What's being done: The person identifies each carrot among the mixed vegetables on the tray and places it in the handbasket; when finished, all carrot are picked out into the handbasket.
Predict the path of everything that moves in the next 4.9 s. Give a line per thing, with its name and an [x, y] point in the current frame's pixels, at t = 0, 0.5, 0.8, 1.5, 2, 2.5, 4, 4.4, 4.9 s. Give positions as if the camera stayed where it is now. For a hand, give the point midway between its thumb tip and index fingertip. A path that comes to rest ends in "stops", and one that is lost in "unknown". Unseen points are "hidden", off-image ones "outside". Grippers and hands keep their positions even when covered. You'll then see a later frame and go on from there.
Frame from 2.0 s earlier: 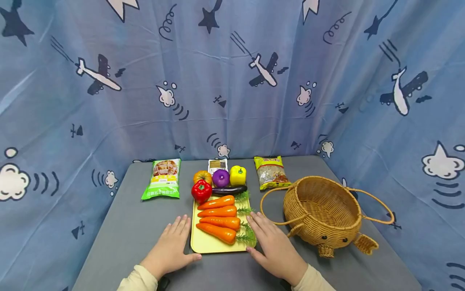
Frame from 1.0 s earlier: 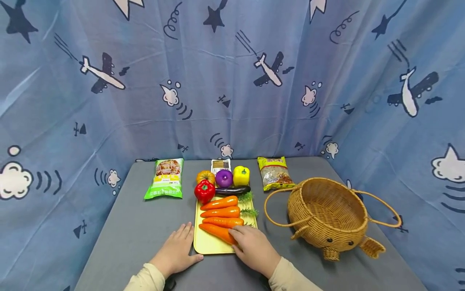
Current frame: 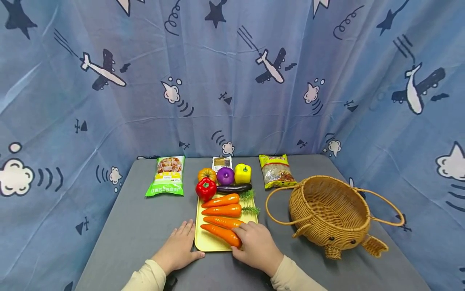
orange carrot with green leaves: [224, 234] [240, 220] [261, 205] [311, 188] [331, 202] [325, 217] hidden hidden hidden
right hand: [240, 238] [257, 226] [278, 212] [329, 196] [347, 207] [338, 209] [250, 221] [243, 226] [243, 228]

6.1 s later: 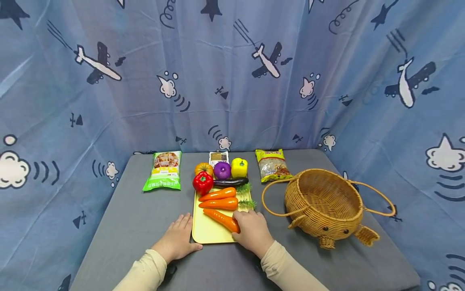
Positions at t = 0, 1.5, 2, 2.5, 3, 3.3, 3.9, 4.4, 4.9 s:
orange carrot with green leaves: [224, 221] [267, 188] [306, 182] [321, 192] [319, 203] [321, 208] [316, 207] stops
right hand: [241, 228] [286, 195] [324, 191] [338, 202] [335, 204] [334, 203] [311, 192] [259, 203] [237, 211]

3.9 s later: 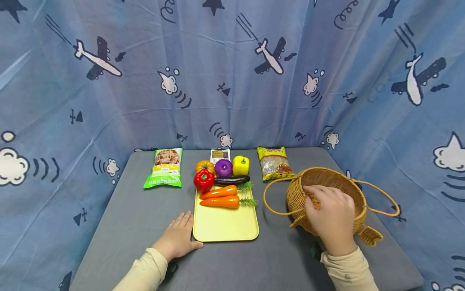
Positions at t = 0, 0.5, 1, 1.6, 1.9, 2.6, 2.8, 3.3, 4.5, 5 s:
orange carrot with green leaves: [222, 202] [222, 202] [220, 201] [220, 202] [221, 204] [221, 211] [224, 209] [289, 184] [322, 203] [323, 205]
right hand: [314, 191] [261, 202] [238, 209] [236, 204] [238, 208] [240, 215] [242, 212] [306, 190] [331, 203] [329, 204]

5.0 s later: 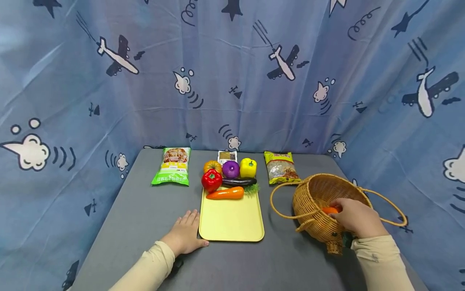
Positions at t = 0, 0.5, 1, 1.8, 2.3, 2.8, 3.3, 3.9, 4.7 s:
orange carrot with green leaves: [227, 193] [227, 193] [227, 193] [224, 194] [223, 195] [224, 195] [224, 204] [221, 214] [230, 210]
right hand: [337, 211] [332, 196] [297, 189] [239, 199] [236, 198] [238, 195] [239, 205] [238, 216] [249, 213]

